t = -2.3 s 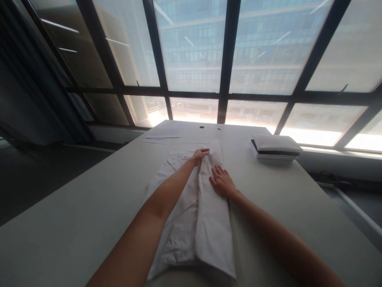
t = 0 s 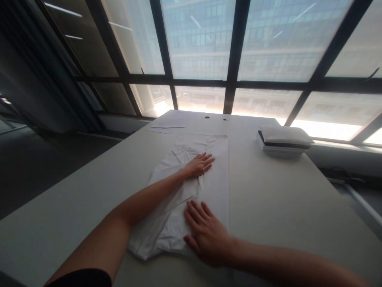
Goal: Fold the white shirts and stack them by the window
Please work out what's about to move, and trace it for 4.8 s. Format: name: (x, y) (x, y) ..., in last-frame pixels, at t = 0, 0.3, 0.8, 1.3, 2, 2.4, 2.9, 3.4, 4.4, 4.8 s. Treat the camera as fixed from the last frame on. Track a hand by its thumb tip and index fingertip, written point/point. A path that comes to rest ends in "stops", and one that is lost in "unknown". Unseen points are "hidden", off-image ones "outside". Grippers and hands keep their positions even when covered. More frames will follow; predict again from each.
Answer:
white shirt: (188, 191) (187, 193) (190, 199) (192, 203) (196, 199) (197, 199) (197, 198) (197, 198) (194, 200) (193, 202)
left hand: (211, 166)/(215, 160) (209, 163)/(209, 155) (212, 167)/(213, 159) (211, 168)/(212, 160) (212, 168)/(212, 161) (211, 168)/(212, 161) (213, 171)/(215, 162) (214, 174)/(218, 163) (214, 172)/(217, 163) (212, 170)/(215, 163)
right hand: (185, 240)/(183, 211) (173, 280)/(164, 242) (198, 214)/(200, 192) (212, 164)/(213, 157) (236, 143)/(236, 143) (238, 143)/(239, 144) (241, 142)/(242, 145) (219, 149)/(218, 145) (224, 160)/(225, 152) (226, 159)/(225, 152)

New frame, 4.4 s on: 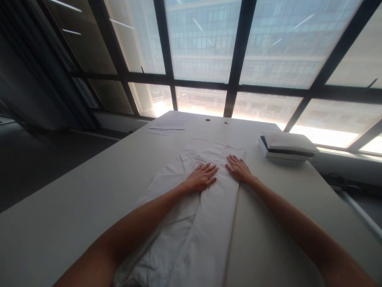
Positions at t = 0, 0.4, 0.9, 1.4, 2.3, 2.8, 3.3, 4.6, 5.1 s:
white shirt: (194, 209) (194, 211) (191, 210) (191, 208) (192, 211) (186, 211) (184, 215) (195, 224) (198, 220)
left hand: (216, 179)/(219, 169) (214, 176)/(218, 168) (213, 175)/(218, 168) (213, 175)/(218, 168) (195, 159)/(194, 153) (163, 185)/(165, 173) (155, 185)/(155, 186) (191, 213)/(200, 205) (191, 204)/(200, 198)
right hand: (227, 165)/(227, 157) (229, 165)/(228, 157) (209, 280)/(194, 235) outside/(166, 264) (198, 219)/(198, 199) (197, 219)/(197, 199) (199, 218)/(199, 197) (202, 215)/(202, 194) (215, 170)/(214, 164)

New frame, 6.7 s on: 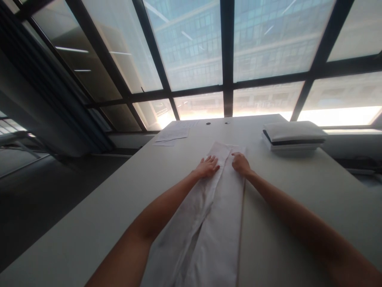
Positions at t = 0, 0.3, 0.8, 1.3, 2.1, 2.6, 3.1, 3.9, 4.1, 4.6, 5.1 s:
white shirt: (206, 215) (209, 206) (211, 203) (207, 209) (206, 209) (212, 204) (211, 206) (207, 209) (205, 210) (211, 215) (225, 191)
left hand: (219, 166)/(219, 159) (217, 150)/(217, 145) (215, 143)/(214, 144) (230, 158)/(231, 153) (213, 151)/(213, 146) unknown
right hand: (235, 159)/(232, 154) (232, 164)/(230, 159) (230, 165)/(230, 159) (230, 164)/(230, 159) (229, 166)/(228, 159) (229, 167)/(228, 159) (229, 167)/(229, 159) (228, 167)/(228, 159) (228, 167)/(228, 159) (230, 162)/(229, 158) (215, 236)/(205, 224)

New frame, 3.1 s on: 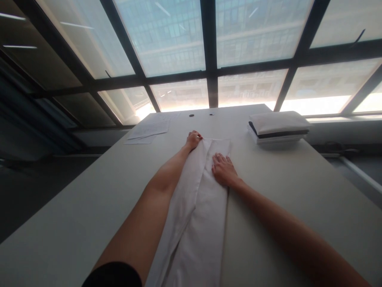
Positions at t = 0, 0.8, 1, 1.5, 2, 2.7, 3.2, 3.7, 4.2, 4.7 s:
white shirt: (196, 209) (192, 214) (188, 217) (194, 223) (209, 196) (208, 205) (211, 200) (210, 195) (215, 198) (225, 187)
left hand: (201, 138)/(201, 139) (206, 150)/(207, 145) (202, 171)/(204, 161) (201, 212)/(207, 192) (212, 183)/(212, 170) (204, 230)/(212, 208) (203, 169)/(204, 159) (194, 149)/(193, 144) (187, 158)/(184, 153) (225, 190)/(230, 174)
right hand: (213, 166)/(213, 156) (213, 165)/(213, 156) (213, 166)/(213, 156) (214, 160)/(214, 155) (195, 262)/(183, 246) outside/(198, 273) outside/(196, 283) unknown

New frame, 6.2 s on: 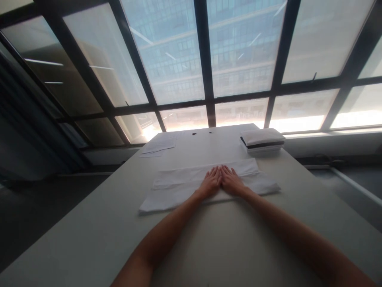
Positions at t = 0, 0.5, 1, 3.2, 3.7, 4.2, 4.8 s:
white shirt: (208, 183) (205, 185) (206, 184) (190, 187) (187, 189) (202, 185) (204, 187)
left hand: (221, 178)/(221, 169) (223, 181)/(221, 171) (224, 186)/(223, 175) (214, 169)/(215, 171) unknown
right hand: (220, 180)/(219, 168) (261, 164)/(258, 164) (253, 170)/(256, 172) (226, 171)/(225, 166) (215, 202)/(209, 182) (253, 184)/(250, 178) (268, 174)/(263, 175)

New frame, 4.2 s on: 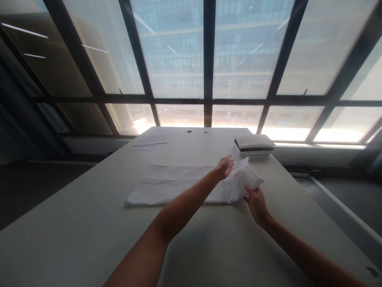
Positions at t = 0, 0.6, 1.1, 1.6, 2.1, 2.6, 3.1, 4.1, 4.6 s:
white shirt: (194, 183) (196, 185) (194, 185) (190, 183) (186, 186) stops
left hand: (230, 157)/(231, 156) (243, 186)/(243, 177) (232, 182)/(232, 173) (227, 178)/(227, 169) (214, 174)/(216, 169) (213, 173)/(214, 168) (210, 172)/(207, 165) (209, 172)/(208, 164) (208, 170)/(208, 166)
right hand: (243, 186)/(241, 179) (258, 177)/(253, 178) (246, 176)/(247, 176) (235, 164)/(235, 164) (220, 168)/(220, 162) (224, 169)/(219, 167) (210, 201)/(211, 184) (216, 170)/(217, 165) (223, 170)/(221, 166)

